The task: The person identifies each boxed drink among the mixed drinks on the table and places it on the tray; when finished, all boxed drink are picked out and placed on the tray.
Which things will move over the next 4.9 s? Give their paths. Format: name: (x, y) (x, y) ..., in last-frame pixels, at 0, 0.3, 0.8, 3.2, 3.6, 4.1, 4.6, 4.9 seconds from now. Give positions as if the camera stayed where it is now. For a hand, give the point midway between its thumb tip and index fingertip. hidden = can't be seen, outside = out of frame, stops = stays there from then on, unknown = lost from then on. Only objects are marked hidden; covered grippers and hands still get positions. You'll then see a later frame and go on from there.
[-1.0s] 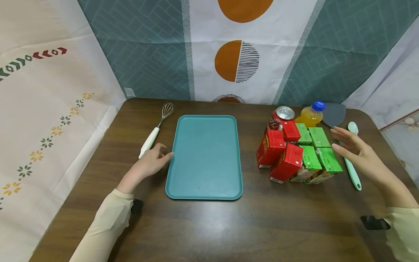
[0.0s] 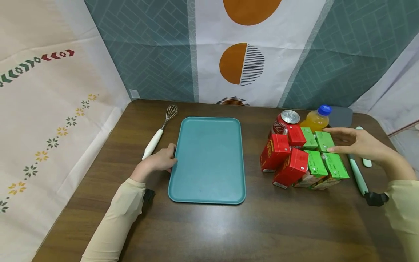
green chrysanthemum tea carton: (324, 142) (326, 142) (325, 143) (336, 120) (229, 134) (198, 128) (196, 128) (192, 124)
right hand: (325, 140) (329, 140) (328, 146) (358, 127) (236, 134) (193, 122) (190, 117) (188, 113)

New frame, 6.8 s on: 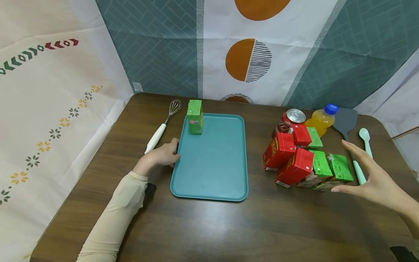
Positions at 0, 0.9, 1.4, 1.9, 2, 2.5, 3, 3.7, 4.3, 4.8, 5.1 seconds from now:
green pineapple juice carton: (338, 172) (337, 172) (341, 178) (364, 177) (371, 177) (314, 136) (241, 111) (216, 119) (211, 117) stops
right hand: (337, 168) (329, 170) (337, 174) unknown

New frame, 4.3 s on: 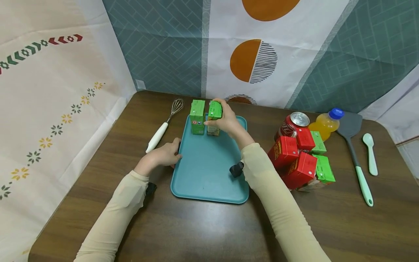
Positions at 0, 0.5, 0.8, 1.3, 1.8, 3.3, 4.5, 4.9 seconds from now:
green apple juice carton: (321, 173) (321, 173) (321, 173) (321, 173) (321, 173) (321, 171) hidden (346, 149)
right hand: (207, 111) (206, 107) (205, 102) (236, 148) (307, 180) (318, 172) unknown

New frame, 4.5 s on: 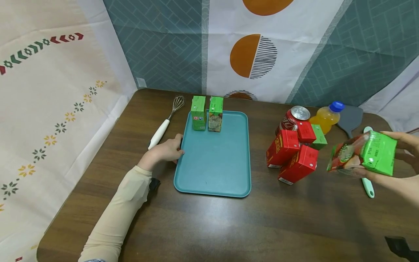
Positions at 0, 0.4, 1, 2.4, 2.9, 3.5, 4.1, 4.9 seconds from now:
green apple juice carton: hidden (346, 139) (273, 112) (235, 114) stops

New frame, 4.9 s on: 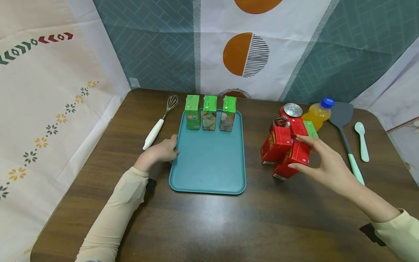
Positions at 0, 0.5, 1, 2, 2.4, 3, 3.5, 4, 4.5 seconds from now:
red drink carton: (292, 161) (293, 161) (293, 166) (233, 144) (212, 135) (193, 128) (187, 127) stops
right hand: (293, 152) (294, 156) (293, 163) (232, 139) (209, 127) (187, 120) (181, 119) (184, 119) (221, 132)

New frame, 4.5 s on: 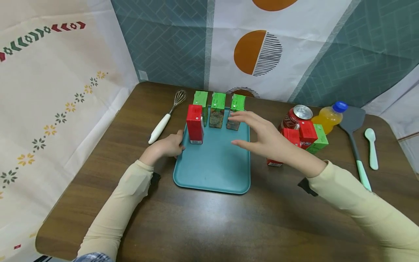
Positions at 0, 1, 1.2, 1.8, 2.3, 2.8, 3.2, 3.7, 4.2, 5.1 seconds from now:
green chrysanthemum tea carton: (318, 140) (318, 140) (318, 140) (314, 146) (317, 149) (344, 146) (355, 138) (298, 119) (245, 122) (212, 132)
right hand: (230, 131) (317, 139) (315, 138) (312, 141) (318, 141) (349, 138) (367, 129) (308, 114) (247, 115) (206, 125)

